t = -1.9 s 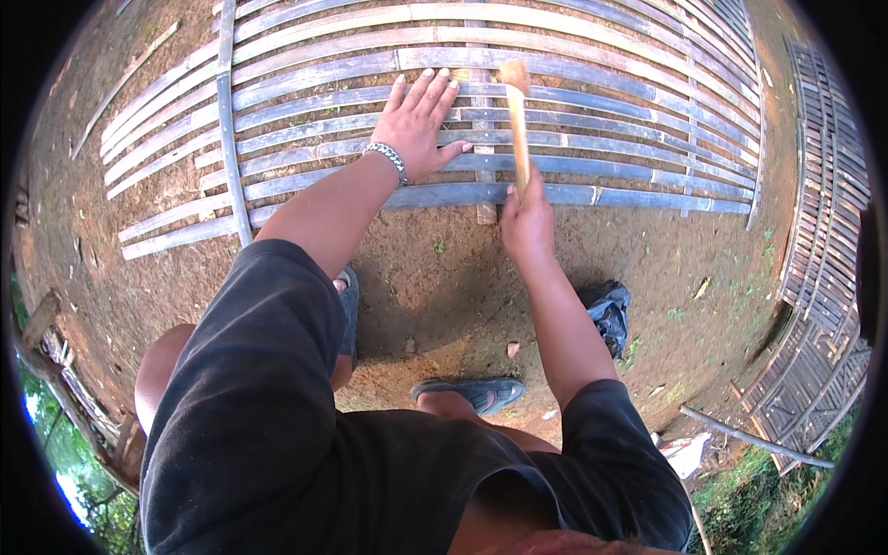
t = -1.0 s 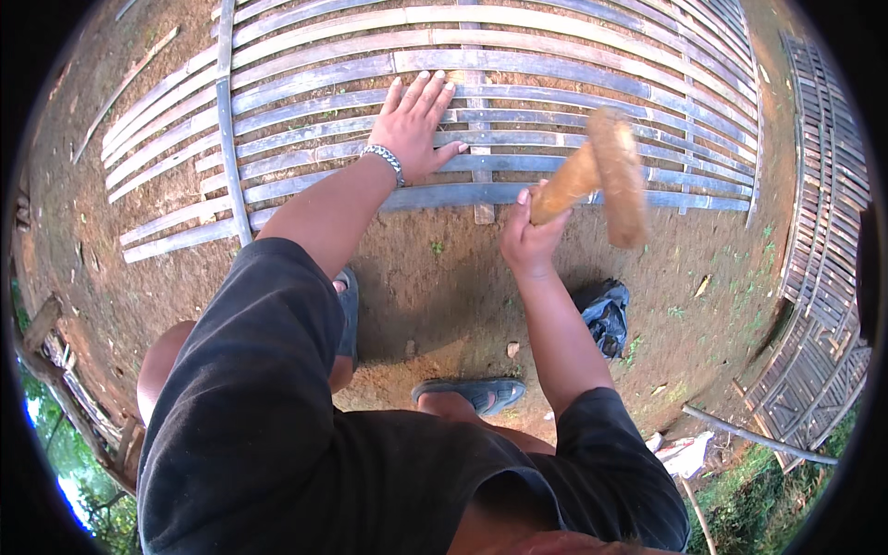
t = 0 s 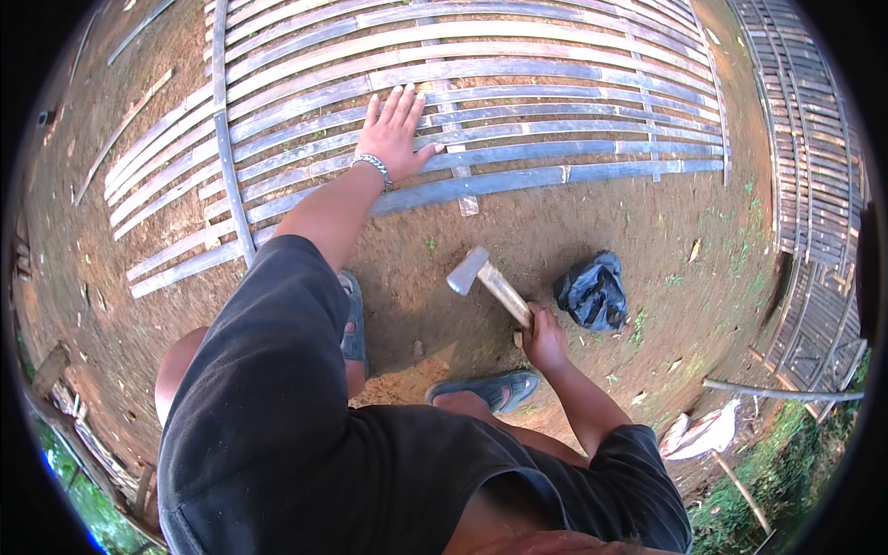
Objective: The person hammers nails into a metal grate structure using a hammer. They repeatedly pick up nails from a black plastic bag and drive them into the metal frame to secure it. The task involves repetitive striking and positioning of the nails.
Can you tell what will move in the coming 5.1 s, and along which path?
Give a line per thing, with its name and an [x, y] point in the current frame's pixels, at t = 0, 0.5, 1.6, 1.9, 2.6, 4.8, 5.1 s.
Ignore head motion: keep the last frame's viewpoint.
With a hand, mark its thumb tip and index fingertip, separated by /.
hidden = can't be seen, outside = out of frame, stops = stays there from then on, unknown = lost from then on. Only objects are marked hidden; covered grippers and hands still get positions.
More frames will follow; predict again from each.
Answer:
wooden-handled hatchet hammer: [497, 286] [490, 309] stops
right hand: [524, 326]/[530, 304] [597, 324]/[600, 309] [592, 280]/[591, 280] [591, 289]/[588, 286] [586, 274]/[586, 271] unknown

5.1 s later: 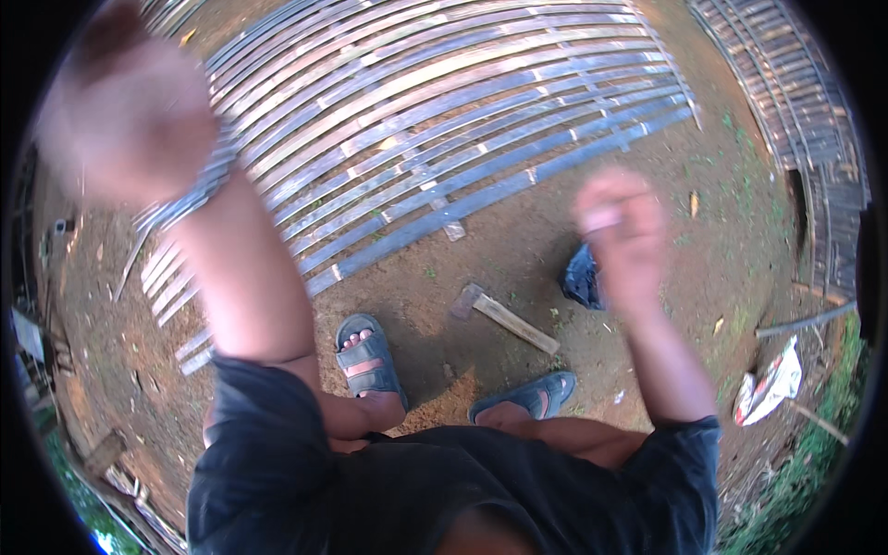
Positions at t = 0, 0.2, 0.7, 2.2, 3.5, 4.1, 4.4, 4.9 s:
wooden-handled hatchet hammer: [505, 318] [505, 318] [501, 321] [427, 142] [423, 137] [426, 139] [460, 150] [493, 187]
small metal nail: hidden hidden [383, 132] [399, 126] [399, 129] [399, 128] [401, 128] hidden
right hand: [572, 221]/[579, 196] [520, 315]/[519, 294] [532, 351]/[534, 327] [457, 196]/[461, 165] [459, 186]/[459, 158] [456, 188]/[462, 162] [477, 204]/[487, 178] [497, 243]/[509, 221]

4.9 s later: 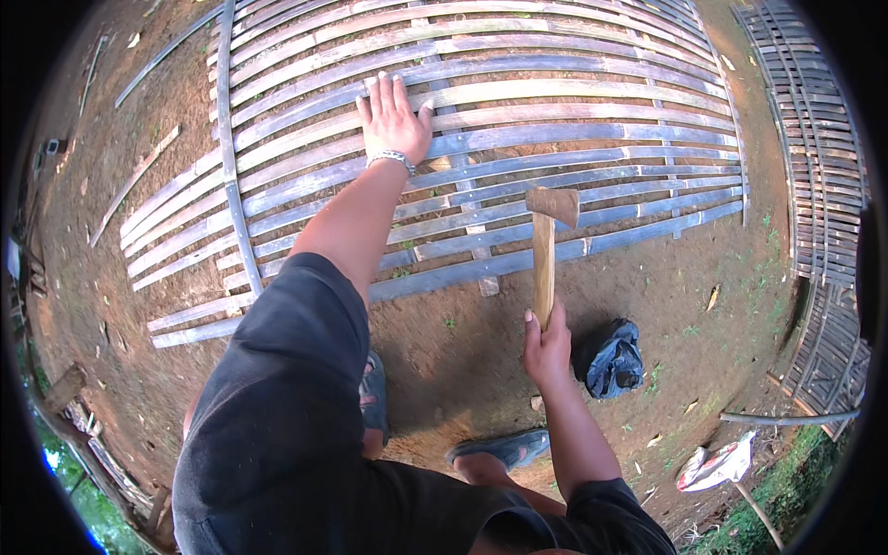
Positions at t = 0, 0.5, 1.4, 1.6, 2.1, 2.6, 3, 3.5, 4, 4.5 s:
wooden-handled hatchet hammer: [545, 253] [521, 215] [526, 175] [498, 179] [522, 168] [531, 181] [526, 179] [488, 175] [572, 169] [533, 237]
right hand: [530, 314]/[549, 292] [506, 269]/[524, 243] [505, 238]/[523, 205] [502, 239]/[517, 207] [507, 235]/[525, 199] [505, 238]/[519, 203] [503, 237]/[516, 209] [497, 233]/[512, 208] [509, 235]/[522, 219] [518, 298]/[531, 286]

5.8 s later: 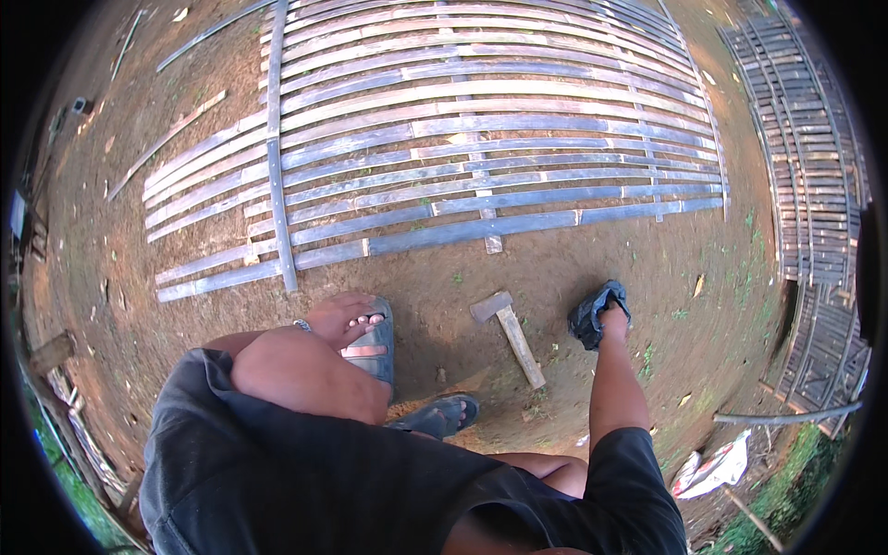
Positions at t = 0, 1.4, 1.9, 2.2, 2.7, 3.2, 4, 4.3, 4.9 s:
black plastic bag: [598, 314] [601, 265] [598, 259] [601, 259] [595, 258] [601, 267] [623, 279] [609, 260] [628, 305]
left hand: [362, 321]/[365, 299] [338, 327]/[341, 309] [329, 333]/[332, 314] [330, 332]/[333, 314] [326, 335]/[328, 315] [302, 319]/[297, 299] [211, 334]/[206, 321] [234, 282]/[231, 267] [246, 193]/[246, 185]
right hand: [599, 310]/[605, 301] [594, 263]/[599, 256] [597, 253]/[599, 256] [597, 257]/[600, 260] [595, 255]/[597, 257] [596, 272]/[599, 256] [568, 290]/[615, 254] [579, 278]/[611, 253] [658, 290]/[662, 288]

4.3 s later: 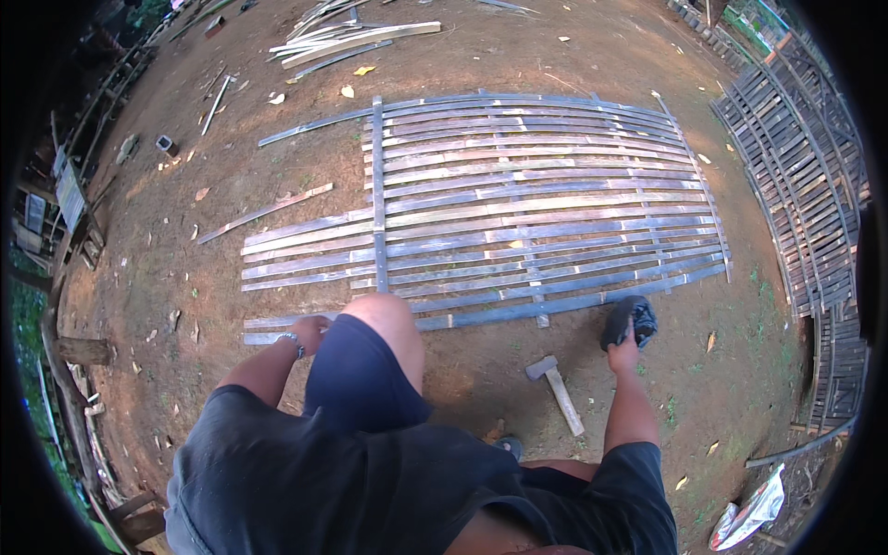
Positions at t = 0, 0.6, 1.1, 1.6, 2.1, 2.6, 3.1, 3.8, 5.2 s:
wooden-handled hatchet hammer: [559, 391] [559, 391] [559, 391] [559, 391] [559, 391] [559, 391] [559, 391] [559, 391] [551, 415]
black plastic bag: [629, 322] [641, 347] [633, 240] [613, 239] [628, 275] [612, 256] [614, 236] stops
small metal nail: hidden hidden hidden hidden hidden hidden [567, 276] [520, 263] hidden
left hand: [335, 337]/[330, 326] [357, 268]/[353, 263] [351, 262]/[348, 255] [445, 225]/[442, 195] [490, 233]/[470, 195] [488, 231]/[465, 194] [496, 248]/[483, 219] [521, 259]/[518, 263] [521, 234]/[518, 233]
right hand: [608, 342]/[632, 320] [664, 333]/[668, 334] [629, 250]/[626, 248] [612, 248]/[609, 248] [604, 255]/[604, 252] [626, 243]/[619, 248] [570, 275]/[570, 275] [531, 310]/[536, 310] [554, 426]/[574, 413]

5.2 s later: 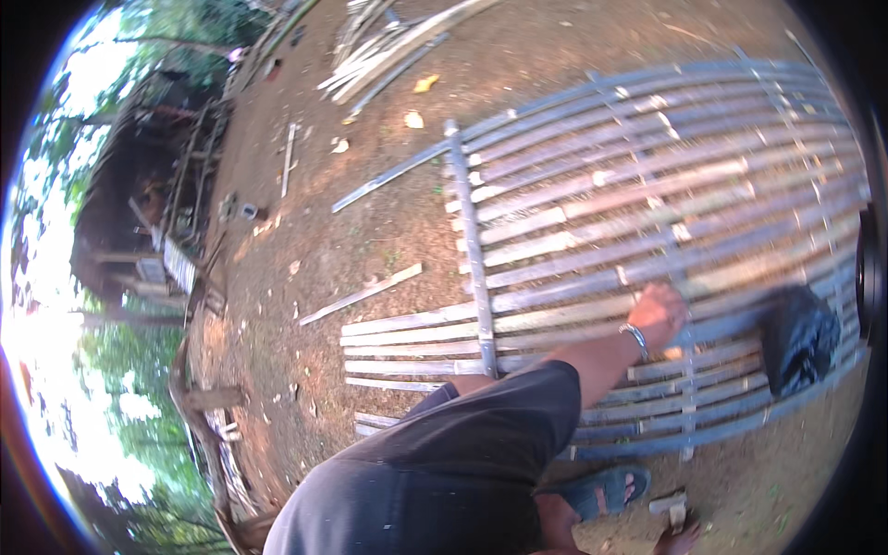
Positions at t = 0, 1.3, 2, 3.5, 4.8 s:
wooden-handled hatchet hammer: [676, 516] [700, 472] [696, 488] [695, 361] [706, 357]
right hand: [675, 527]/[699, 516] [680, 498]/[702, 491] [675, 514]/[698, 498] [673, 413]/[691, 389] [681, 406]/[702, 383]

